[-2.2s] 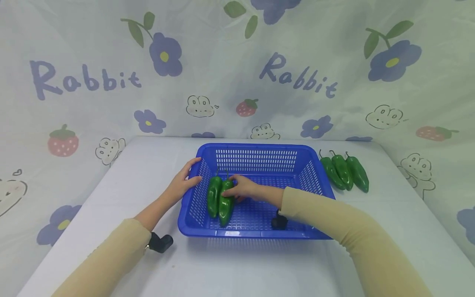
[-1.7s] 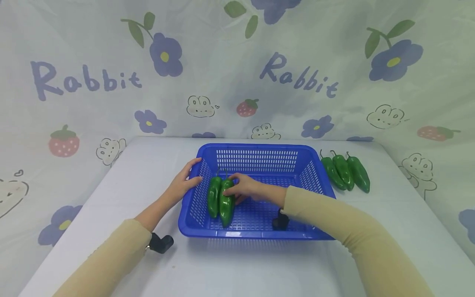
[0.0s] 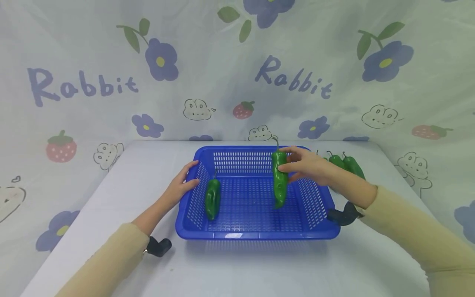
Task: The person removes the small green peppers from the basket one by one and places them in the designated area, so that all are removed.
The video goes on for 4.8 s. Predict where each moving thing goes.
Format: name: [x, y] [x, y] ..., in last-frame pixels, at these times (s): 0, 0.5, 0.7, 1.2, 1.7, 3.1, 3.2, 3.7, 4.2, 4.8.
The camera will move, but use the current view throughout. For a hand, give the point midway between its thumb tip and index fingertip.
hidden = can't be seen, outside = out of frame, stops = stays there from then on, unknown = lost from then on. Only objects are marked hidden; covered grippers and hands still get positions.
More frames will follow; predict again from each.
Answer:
small green pepper: [281, 178] [316, 167] [329, 163] [358, 155] [372, 154] [377, 170] [374, 170] [371, 172] [371, 174] [366, 172]
right hand: [272, 159] [306, 148] [320, 144] [350, 139] [365, 140] [369, 156] [367, 157] [362, 160] [360, 161] [364, 156]

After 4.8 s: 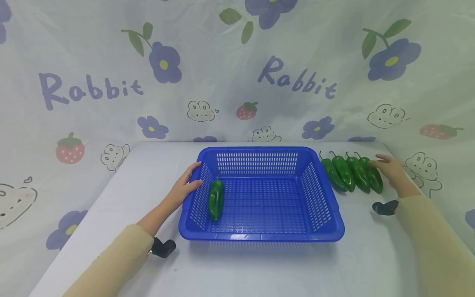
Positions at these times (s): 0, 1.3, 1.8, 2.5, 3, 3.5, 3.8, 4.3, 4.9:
small green pepper: [216, 200] [216, 200] [216, 200] [216, 200] [216, 200] [215, 200] [215, 202] [216, 200] [240, 183]
right hand: [369, 156] [326, 134] [286, 141] [240, 165] [221, 180] [209, 189] [206, 190] [206, 189] [229, 170]

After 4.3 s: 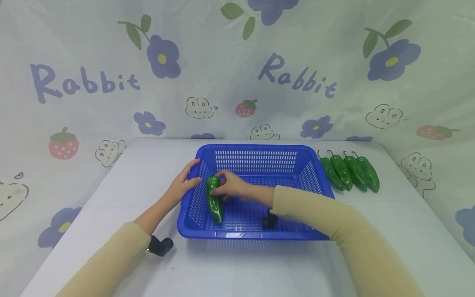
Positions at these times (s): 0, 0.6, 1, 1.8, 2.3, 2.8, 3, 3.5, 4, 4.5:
small green pepper: [215, 199] [239, 182] [258, 169] [313, 150] [349, 143] [373, 146] [380, 147] [388, 155] [390, 161] [388, 169]
right hand: [205, 187] [229, 168] [249, 153] [308, 131] [347, 125] [370, 128] [376, 130] [386, 138] [389, 146] [385, 156]

